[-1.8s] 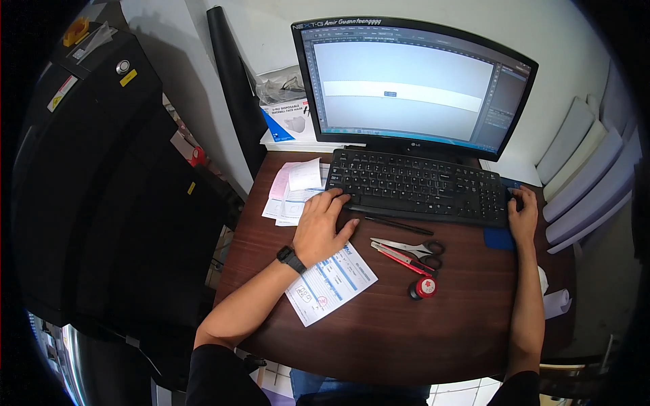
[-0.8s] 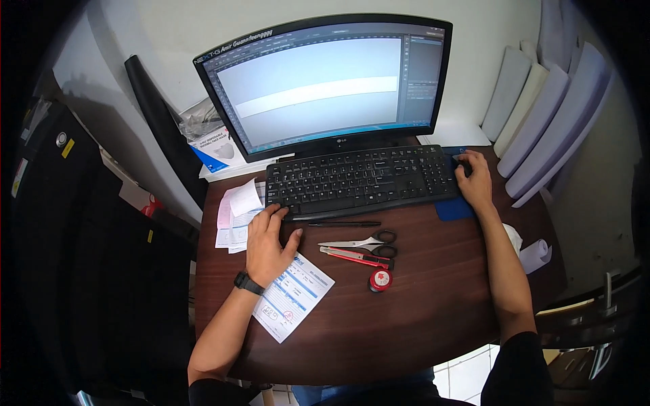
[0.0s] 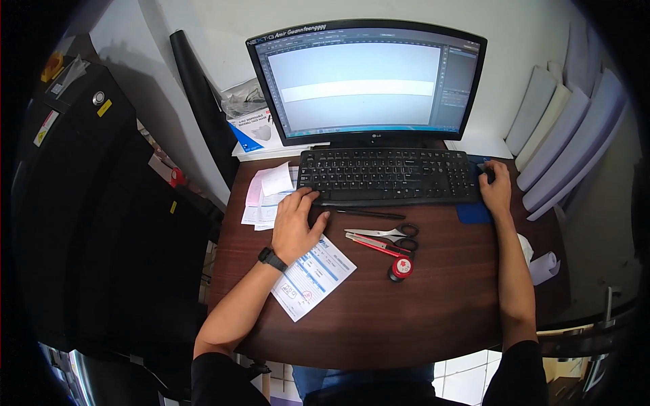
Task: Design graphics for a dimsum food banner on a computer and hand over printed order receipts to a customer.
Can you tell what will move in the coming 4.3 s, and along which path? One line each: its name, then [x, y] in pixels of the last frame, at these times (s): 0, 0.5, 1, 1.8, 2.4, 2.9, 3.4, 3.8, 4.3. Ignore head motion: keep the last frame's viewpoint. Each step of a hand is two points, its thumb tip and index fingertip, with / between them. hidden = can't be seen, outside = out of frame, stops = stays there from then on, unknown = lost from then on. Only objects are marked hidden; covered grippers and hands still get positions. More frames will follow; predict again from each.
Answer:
left hand: [324, 215]/[315, 193] [330, 202]/[315, 170] [359, 172]/[316, 143] [312, 193]/[298, 176] [320, 199]/[313, 182] [324, 202]/[319, 186] [324, 202]/[319, 186] unknown

